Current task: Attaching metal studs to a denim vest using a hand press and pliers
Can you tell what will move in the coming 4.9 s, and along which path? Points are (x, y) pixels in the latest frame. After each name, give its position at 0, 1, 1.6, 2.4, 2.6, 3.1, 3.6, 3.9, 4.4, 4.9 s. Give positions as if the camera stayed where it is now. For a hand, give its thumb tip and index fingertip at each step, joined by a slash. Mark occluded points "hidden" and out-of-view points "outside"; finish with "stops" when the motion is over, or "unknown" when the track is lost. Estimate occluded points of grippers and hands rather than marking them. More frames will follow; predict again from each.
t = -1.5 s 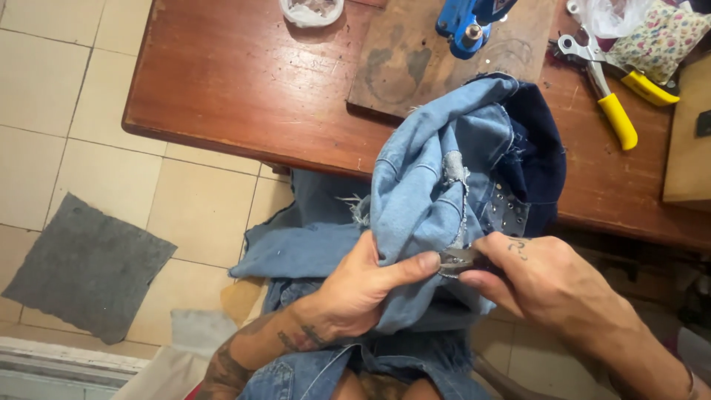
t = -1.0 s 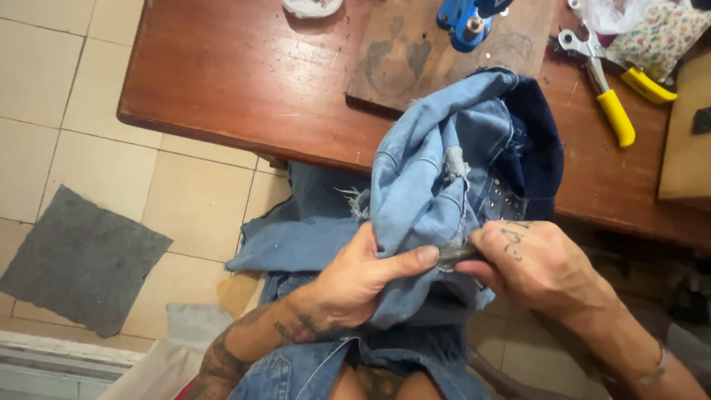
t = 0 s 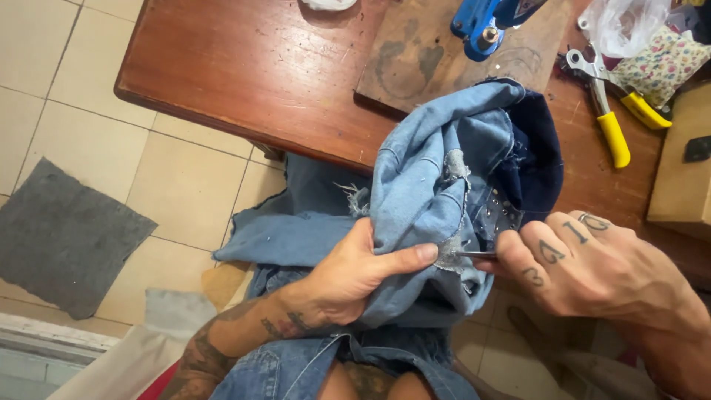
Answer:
blue denim vest: (455, 202) (463, 204) (464, 205) (465, 205) (464, 206) (463, 201) (462, 199) (458, 198) (463, 186) (460, 204)
purple-handled thread snips: (489, 256) (487, 270) (473, 267) (464, 262) (513, 251) (470, 258) (466, 252) (532, 243) (507, 264) (484, 283)
left hand: (434, 253)/(441, 234) (444, 268)/(453, 252) (444, 263)/(451, 240) (440, 255)/(447, 238) (435, 249)/(442, 230) (437, 253)/(445, 229) (435, 251)/(444, 227) (425, 242)/(434, 222) (425, 242)/(435, 229) (415, 238)/(429, 220)
right hand: (476, 268)/(522, 245) (479, 279)/(497, 259) (466, 290)/(482, 272) (458, 277)/(471, 277) (502, 268)/(494, 254) (469, 278)/(501, 263) (467, 269)/(496, 261) (495, 269)/(506, 251) (455, 255)/(447, 243) (462, 295)/(477, 265)

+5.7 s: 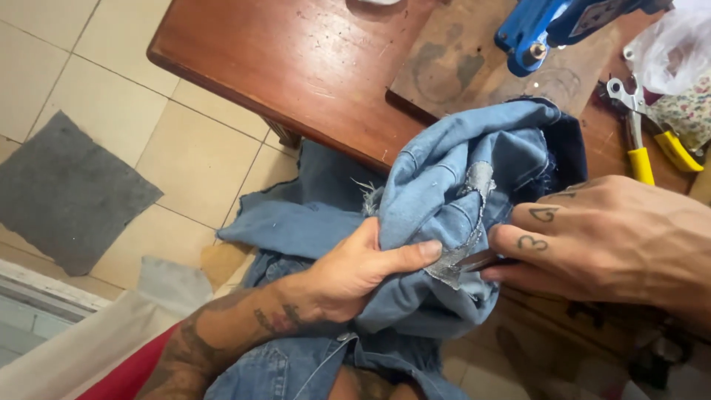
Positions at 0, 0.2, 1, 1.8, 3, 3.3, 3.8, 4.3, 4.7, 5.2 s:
blue denim vest: (467, 213) (467, 212) (474, 211) (481, 208) stops
purple-handled thread snips: (487, 260) (486, 260) (481, 260) (463, 284) (479, 260) (510, 254) (492, 268) (485, 260) (478, 267) (480, 277)
left hand: (437, 251)/(454, 232) (436, 249)/(453, 232) (437, 246)/(452, 228) (429, 243)/(439, 226) (441, 243)/(457, 228) (443, 255)/(452, 227) (442, 261)/(452, 241) (435, 250)/(451, 234) (435, 252)/(447, 229) (439, 259)/(446, 242)
right hand: (488, 275)/(505, 249) (485, 273)/(507, 245) (485, 276)/(519, 255) (475, 286)/(473, 324) (466, 276)/(486, 265) (496, 275)/(511, 248) (488, 286)/(523, 277) (471, 278)/(502, 278) (463, 281)/(489, 278) (466, 288)/(495, 283)

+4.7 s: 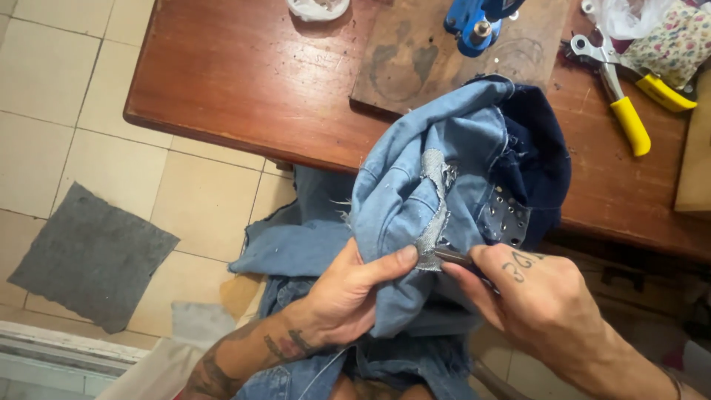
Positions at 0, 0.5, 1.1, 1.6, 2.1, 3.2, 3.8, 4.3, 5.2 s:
purple-handled thread snips: (462, 259) (463, 270) (462, 264) (457, 256) (505, 235) (472, 263) (492, 256) (506, 251) (484, 252)
left hand: (413, 254)/(425, 228) (416, 260)/(424, 241) (422, 261)/(429, 240) (423, 258)/(432, 238) (427, 252)/(434, 230) (437, 264)/(448, 240) (432, 251)/(437, 234) (436, 253)/(446, 228) (454, 260)/(462, 231)
right hand: (449, 276)/(474, 268) (452, 283)/(480, 273) (455, 284)/(468, 258) (447, 275)/(466, 254) (483, 251)/(489, 236) (465, 274)/(493, 267) (435, 286)/(449, 265) (496, 290)/(508, 246) (481, 276)/(523, 250)

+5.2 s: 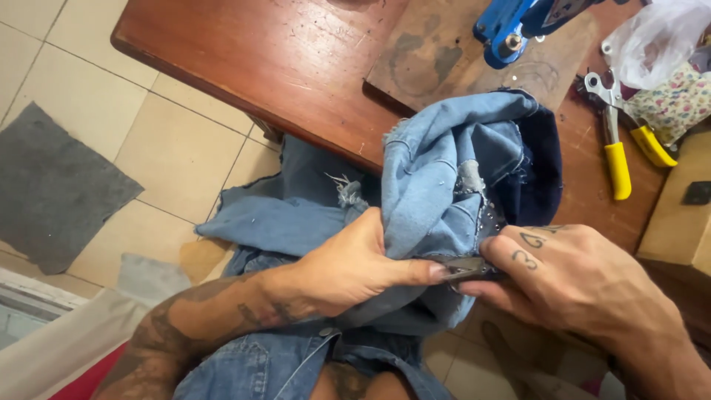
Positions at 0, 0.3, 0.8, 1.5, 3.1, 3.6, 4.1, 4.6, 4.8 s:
blue denim vest: (464, 209) (464, 211) (463, 211) (441, 212) (467, 368) (515, 378) hidden (516, 258) (449, 218)
purple-handled thread snips: (475, 269) (475, 265) (471, 263) (599, 184) (589, 181) stops
left hand: (447, 272)/(456, 244) (444, 269)/(455, 239) (442, 268)/(457, 239) (371, 212)/(380, 194) (457, 299)/(436, 304) (372, 281)/(406, 277) unknown
right hand: (464, 290)/(510, 274) (463, 284)/(513, 275) (466, 288)/(508, 279) (590, 195)/(604, 187) (333, 355)/(459, 299) outside/(625, 358) unknown

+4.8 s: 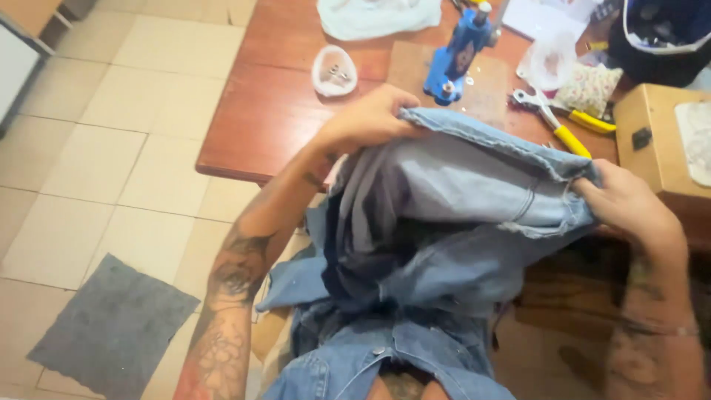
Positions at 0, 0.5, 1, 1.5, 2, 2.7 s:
blue denim vest: (455, 217) (463, 220) (465, 200) (444, 215) (454, 215) (458, 197)
left hand: (433, 130)/(423, 131) (442, 181)/(445, 148) (433, 166)/(424, 146) (420, 151)/(418, 160) (424, 168)/(413, 168) (423, 160)/(414, 164)
right hand: (580, 180)/(581, 178) (490, 161)/(483, 150) (469, 141)/(493, 119) (463, 129)/(458, 134) (450, 135)/(453, 127) (334, 71)/(337, 67)

